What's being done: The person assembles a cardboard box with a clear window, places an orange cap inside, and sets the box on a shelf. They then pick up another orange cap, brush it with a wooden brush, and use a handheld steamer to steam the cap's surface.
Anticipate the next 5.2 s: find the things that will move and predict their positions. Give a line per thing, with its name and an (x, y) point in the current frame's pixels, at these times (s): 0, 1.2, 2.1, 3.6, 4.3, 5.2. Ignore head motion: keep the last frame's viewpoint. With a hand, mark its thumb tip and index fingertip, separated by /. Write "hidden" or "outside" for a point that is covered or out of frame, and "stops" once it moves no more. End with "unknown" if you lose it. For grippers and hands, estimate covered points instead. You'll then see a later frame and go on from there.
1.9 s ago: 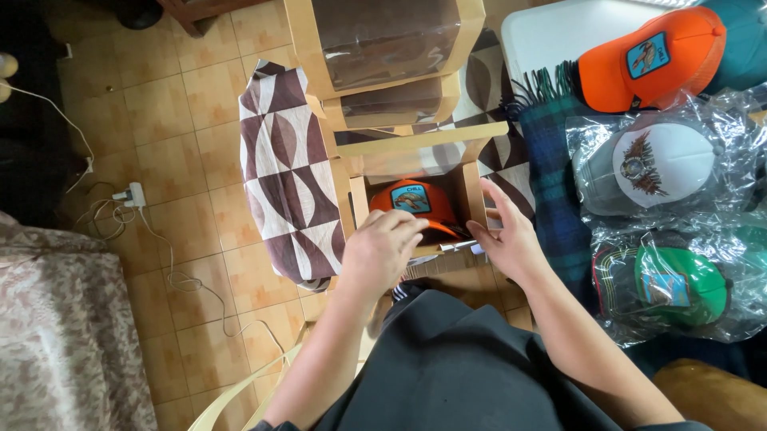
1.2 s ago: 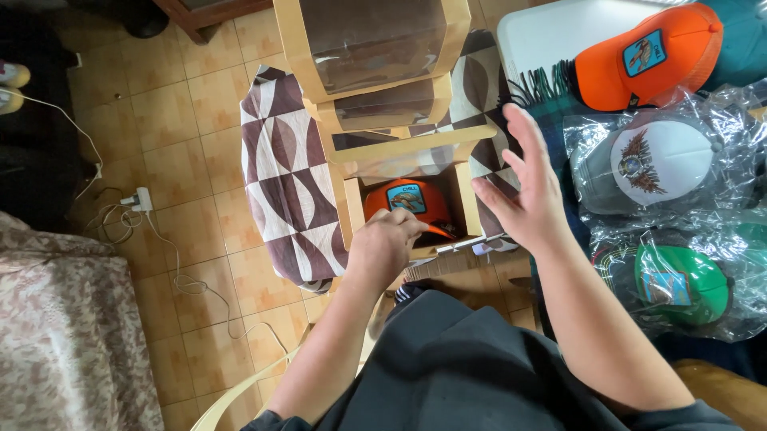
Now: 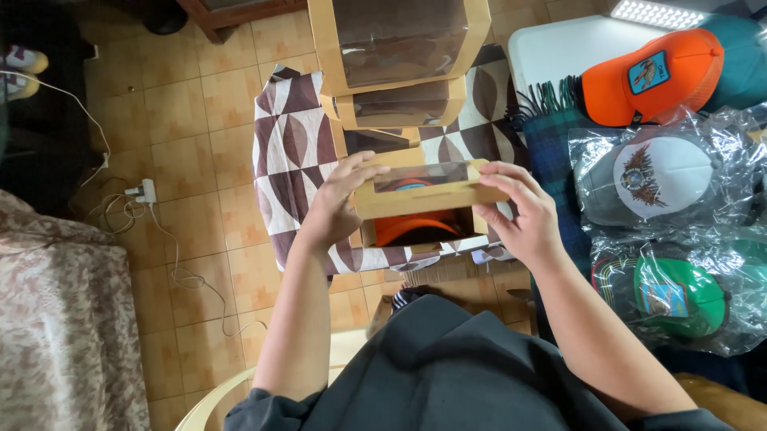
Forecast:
cardboard box with clear window: (425, 206) (436, 208) (431, 210) (428, 190) stops
orange cap with blue patch: (411, 215) (416, 198) (417, 201) (416, 194) stops
left hand: (369, 203)/(387, 171) (370, 227)/(384, 193) (425, 198)/(416, 169) (387, 233)/(380, 216) (416, 244)/(402, 230) (385, 249)/(412, 231)
right hand: (472, 202)/(479, 178) (521, 205)/(484, 199) (421, 192)/(428, 167) (481, 212)/(483, 197) (476, 222)/(479, 216) (450, 237)/(454, 229)

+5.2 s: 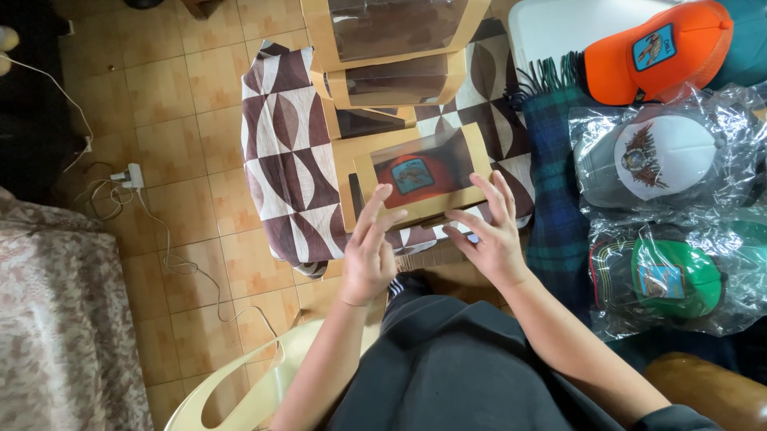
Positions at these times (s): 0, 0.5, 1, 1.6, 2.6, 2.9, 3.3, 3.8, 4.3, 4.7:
cardboard box with clear window: (425, 176) (420, 174) (420, 172) (420, 173) (424, 182) (468, 209) (623, 224) outside outside outside
orange cap with blue patch: (413, 178) (413, 178) (413, 178) (413, 178) (413, 182) (458, 204) (617, 284) outside outside outside
left hand: (378, 234)/(406, 215) (375, 232)/(375, 217) (376, 230)/(376, 217) (379, 231)/(377, 220) (384, 225)/(355, 197) (406, 270)/(396, 195) (584, 285)/(642, 218) outside outside outside
right hand: (444, 221)/(449, 212) (441, 217)/(442, 215) (440, 214)/(438, 213) (437, 216)/(438, 213) (469, 202)/(493, 159) (499, 272)/(544, 195) (625, 334)/(672, 291) outside outside outside

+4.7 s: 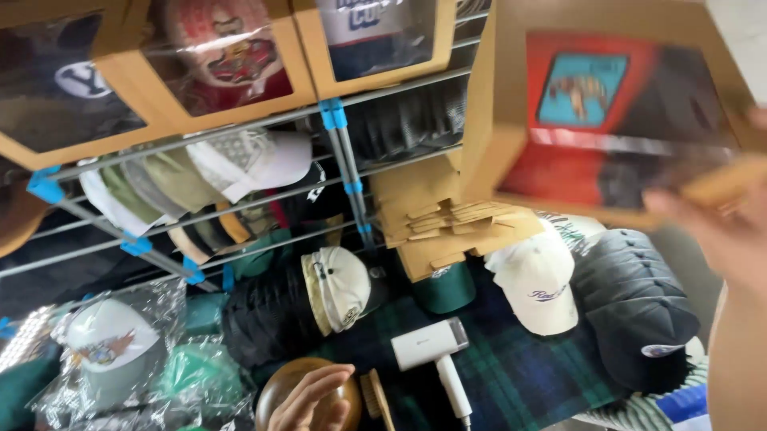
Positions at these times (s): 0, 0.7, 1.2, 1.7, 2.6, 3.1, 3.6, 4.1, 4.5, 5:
cardboard box with clear window: (617, 114) outside (532, 0) outside outside hidden hidden hidden hidden hidden
orange cap with blue patch: (575, 114) outside outside outside outside hidden hidden hidden hidden hidden
left hand: (343, 400)/(349, 374) (501, 50)/outside (474, 17)/outside (457, 21)/outside (473, 100)/(479, 71) (342, 426)/(347, 413) outside outside outside outside
right hand: (655, 189)/(672, 178) (601, 32)/outside (574, 33)/outside (573, 25)/outside (590, 36)/outside (472, 380)/(465, 371) (256, 426)/(247, 421) outside outside/(28, 415) outside

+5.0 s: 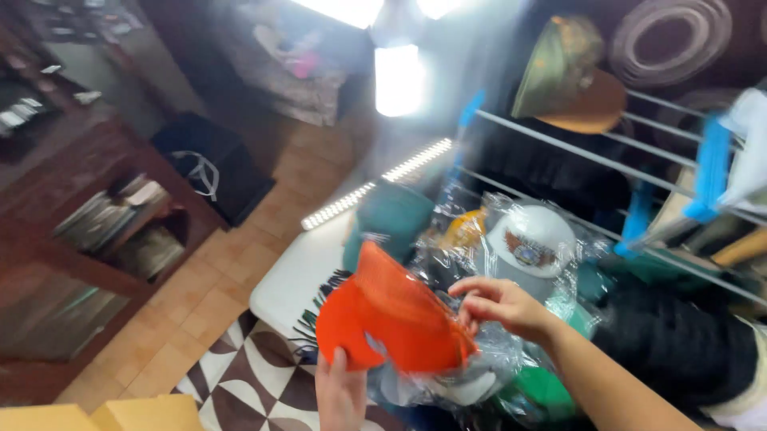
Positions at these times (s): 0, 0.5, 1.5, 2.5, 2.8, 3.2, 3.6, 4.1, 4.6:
orange cap with blue patch: (389, 317) (392, 318) outside outside stops
gray and white cap in plastic bag: (449, 381) outside outside outside outside outside outside (408, 377) (429, 360)
left hand: (336, 349)/(338, 320) (364, 355)/(368, 340) outside outside outside (408, 420)/(377, 388) outside/(353, 405) (378, 408)/(335, 397) outside/(472, 420)
right hand: (467, 304)/(450, 297) (515, 417)/(507, 382) outside outside outside outside/(499, 419) outside/(436, 429) (503, 393)/(478, 405) (464, 336)/(466, 333)

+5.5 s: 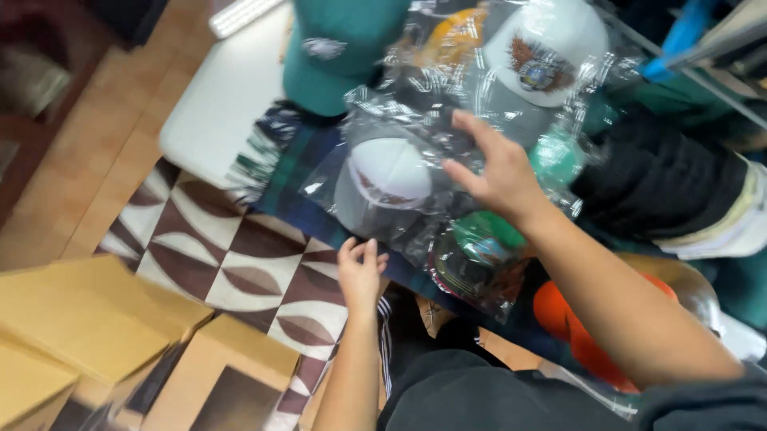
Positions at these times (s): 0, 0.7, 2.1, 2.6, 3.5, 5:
orange cap with blue patch: (599, 326) (615, 332) (689, 339) (679, 339) (707, 352) (714, 355)
wooden brush: (635, 367) (635, 367) (635, 367) (666, 369) (742, 374) (674, 376)
left hand: (372, 241)/(353, 241) (582, 280)/(581, 264) (593, 327)/(577, 293) (669, 285)/(670, 263) (679, 353)/(668, 312) (707, 362)/(689, 306)
right hand: (447, 166)/(455, 115) (719, 364)/(720, 348) outside (725, 325)/(720, 306) (702, 401)/(726, 377) (638, 395)/(652, 378)

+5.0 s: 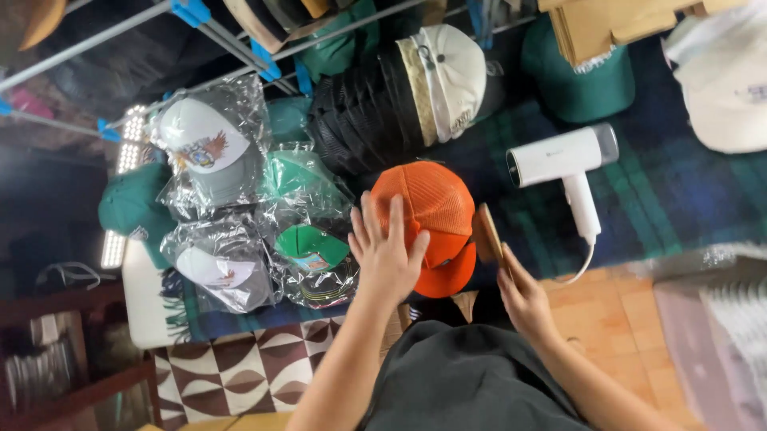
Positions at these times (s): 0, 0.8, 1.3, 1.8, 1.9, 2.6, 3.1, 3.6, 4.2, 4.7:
wooden brush: (493, 239) (489, 236) (434, 222) (457, 299) (449, 277) (454, 307) (466, 312) (468, 217) (495, 168) (381, 240)
left hand: (426, 233)/(397, 199) (432, 166)/(427, 157) (432, 162)/(429, 158) (429, 159)/(429, 158) (427, 159)/(426, 158) (425, 159)/(426, 159) (428, 158)/(428, 158) (383, 196)/(386, 178) (416, 225)/(401, 202) (400, 259)/(360, 237)
right hand: (501, 272)/(504, 247) (475, 260)/(494, 240) (443, 261)/(437, 237) (447, 338)/(459, 314) (446, 308)/(463, 286) (445, 340)/(465, 315) (459, 343)/(476, 314) (470, 255)/(470, 230) (514, 208)/(511, 172) (426, 220)/(405, 201)

